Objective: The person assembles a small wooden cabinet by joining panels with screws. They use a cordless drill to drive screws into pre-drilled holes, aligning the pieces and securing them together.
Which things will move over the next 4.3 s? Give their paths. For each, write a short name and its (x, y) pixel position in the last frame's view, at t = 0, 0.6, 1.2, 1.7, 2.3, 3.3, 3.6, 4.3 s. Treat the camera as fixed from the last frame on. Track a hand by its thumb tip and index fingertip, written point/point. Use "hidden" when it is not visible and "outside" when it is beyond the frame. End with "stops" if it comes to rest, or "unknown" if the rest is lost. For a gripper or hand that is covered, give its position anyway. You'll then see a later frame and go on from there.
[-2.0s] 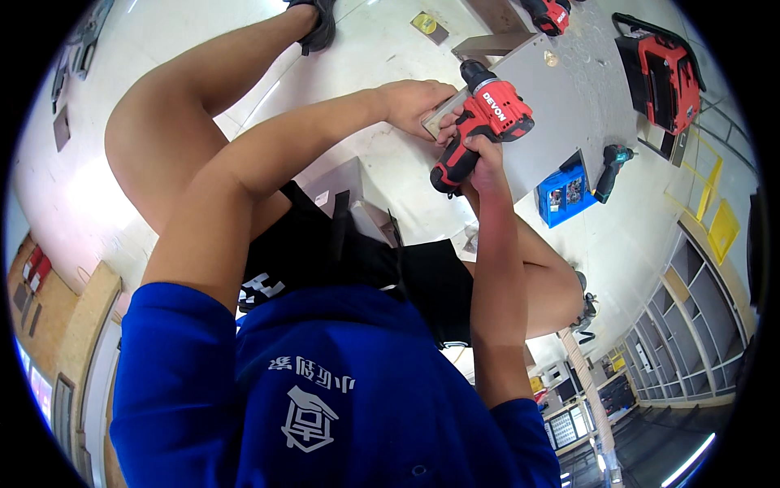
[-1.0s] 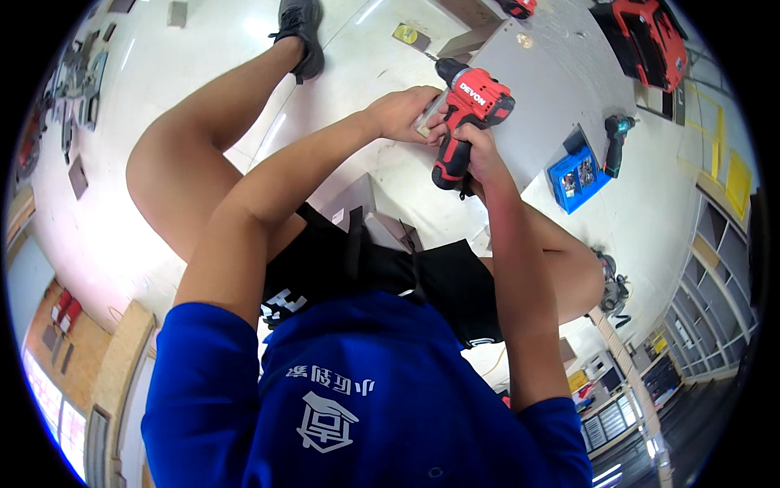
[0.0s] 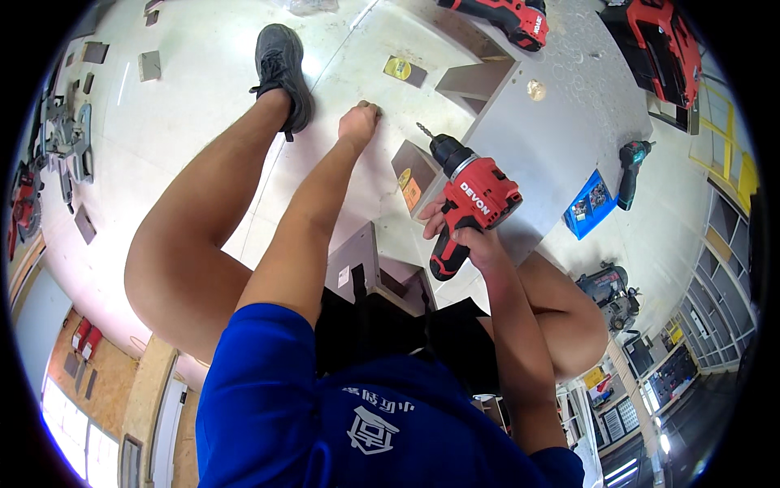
red and black DEVON cordless drill: (475, 199) (470, 185) (469, 184) (469, 184) (471, 185) (440, 174) (331, 131) (345, 127)
left hand: (378, 116)/(374, 114) (395, 111)/(401, 109) (405, 108)/(409, 104) (405, 112)/(409, 108) (400, 117)/(419, 95) (450, 190)/(422, 159) (355, 129)/(358, 116) (358, 129)/(361, 136)
right hand: (459, 236)/(437, 203) (453, 219)/(435, 192) (451, 215)/(434, 189) (453, 217)/(431, 187) (450, 215)/(434, 190) (427, 204)/(423, 174) (456, 174)/(432, 169) (458, 193)/(445, 193)

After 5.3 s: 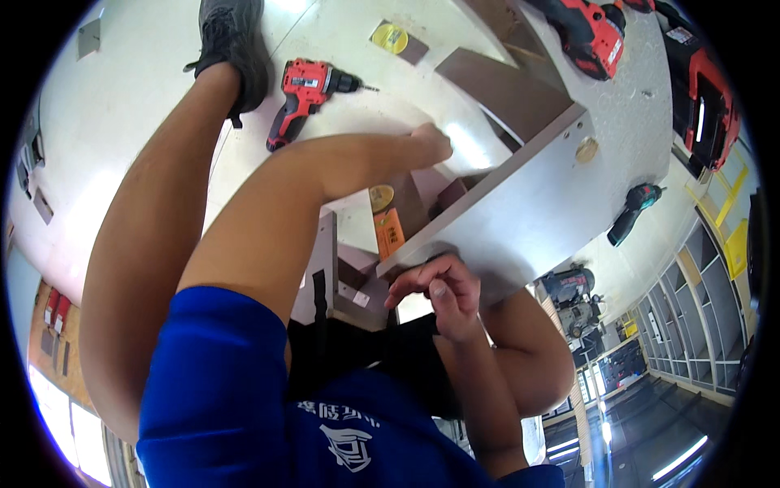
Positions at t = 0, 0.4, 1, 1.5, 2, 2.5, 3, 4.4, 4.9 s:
left hand: (429, 154)/(430, 155) (425, 88)/(408, 101) (398, 198)/(417, 201) (405, 200)/(420, 201) (402, 199)/(414, 196) (400, 197)/(412, 195) (392, 194)/(405, 191) (393, 203)/(406, 208) (390, 203)/(400, 206)
right hand: (434, 281)/(419, 284) (437, 257)/(423, 266) (459, 226)/(442, 234) (459, 219)/(447, 226) (449, 219)/(440, 221) (413, 247)/(440, 229) (406, 244)/(424, 221) (408, 245)/(429, 220) (397, 249)/(423, 220)

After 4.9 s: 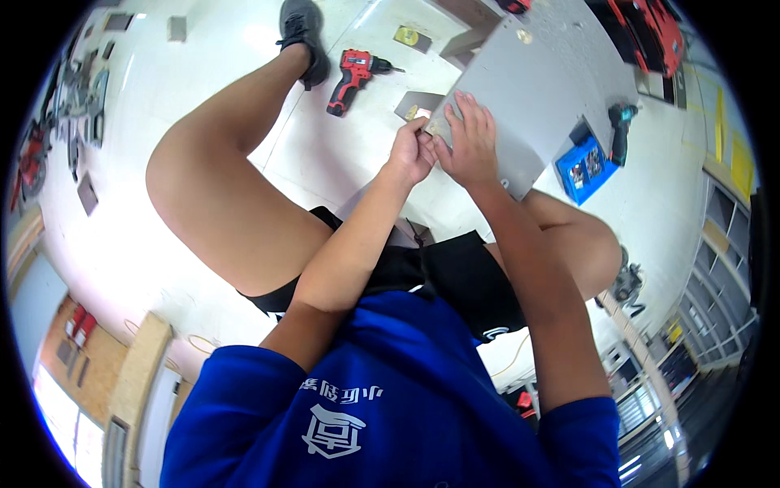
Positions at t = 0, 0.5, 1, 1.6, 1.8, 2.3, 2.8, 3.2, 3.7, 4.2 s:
left hand: (424, 114)/(432, 116) (397, 108)/(406, 115) (404, 83)/(410, 94) (425, 82)/(435, 96) (413, 84)/(422, 99) (396, 116)/(388, 116) (415, 119)/(420, 116) (419, 118)/(419, 116) (421, 119)/(427, 116) (419, 117)/(419, 112)
right hand: (435, 137)/(448, 107) (431, 136)/(444, 105) (426, 135)/(437, 105) (426, 137)/(438, 106) (426, 136)/(437, 105) (428, 130)/(439, 100) (426, 128)/(438, 99) stops

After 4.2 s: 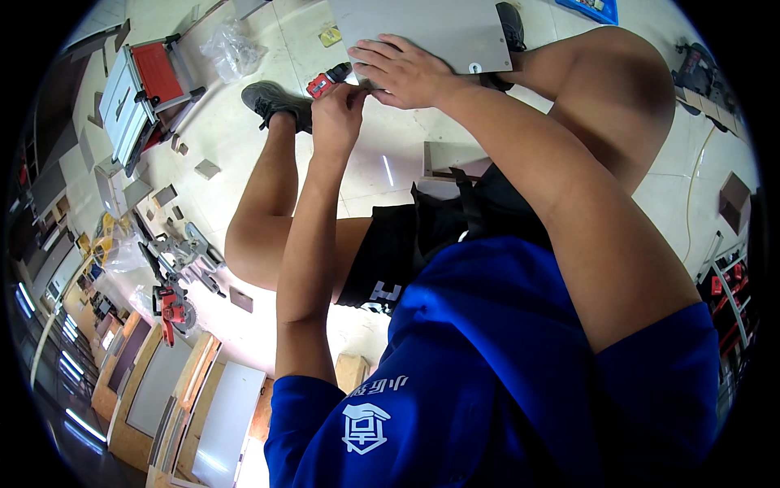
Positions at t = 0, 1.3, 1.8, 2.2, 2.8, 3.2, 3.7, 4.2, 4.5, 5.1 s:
red and black DEVON cordless drill: (323, 84) (323, 84) (335, 91) (327, 98) (252, 171) (310, 124) (335, 129) (340, 143) stops
left hand: (362, 93)/(359, 89) (333, 105)/(317, 93) (351, 97)/(336, 110) (341, 100)/(338, 100) (284, 181)/(275, 144) (337, 126)/(326, 104) (353, 143)/(348, 121) (362, 169)/(359, 143) (360, 169)/(357, 141) (359, 163)/(354, 143)
right hand: (376, 92)/(360, 65) (378, 91)/(361, 65) (392, 96)/(373, 71) (387, 94)/(369, 69) (387, 86)/(365, 60) (389, 84)/(367, 57) (392, 81)/(365, 56) (388, 88)/(363, 59) stops

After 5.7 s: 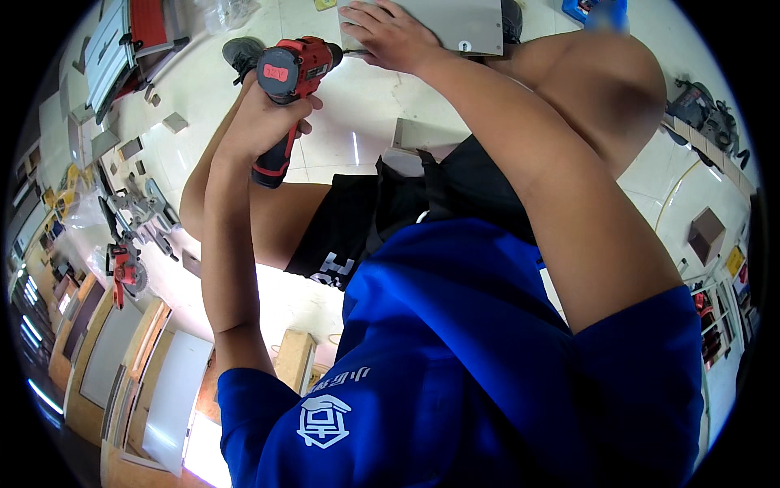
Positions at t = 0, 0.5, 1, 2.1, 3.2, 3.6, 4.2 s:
red and black DEVON cordless drill: (294, 73) (296, 68) (303, 50) (304, 47) (306, 45) stops
left hand: (313, 102)/(312, 88) (308, 101)/(312, 76) (307, 91)/(306, 77) (307, 89)/(306, 73) (309, 86)/(309, 74) stops

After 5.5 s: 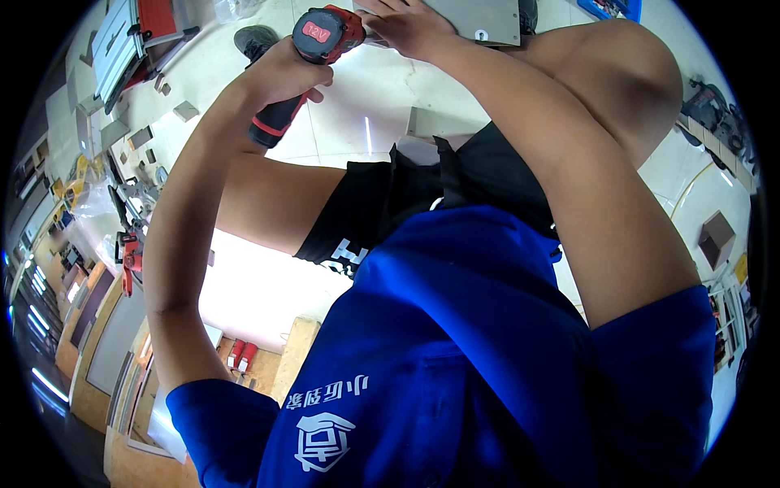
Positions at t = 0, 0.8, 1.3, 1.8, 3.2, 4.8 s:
red and black DEVON cordless drill: (325, 38) (218, 89) (164, 154) (151, 156) (171, 64) (147, 168)
left hand: (328, 71)/(329, 60) (187, 55)/(191, 46) (149, 147)/(153, 134) (146, 134)/(157, 124) (197, 61)/(186, 42) (156, 170)/(165, 132)
right hand: (376, 28)/(361, 10) (413, 30)/(375, 10) (419, 36)/(385, 12) (381, 45)/(355, 3) (562, 12)/outside (587, 110)/(587, 109)

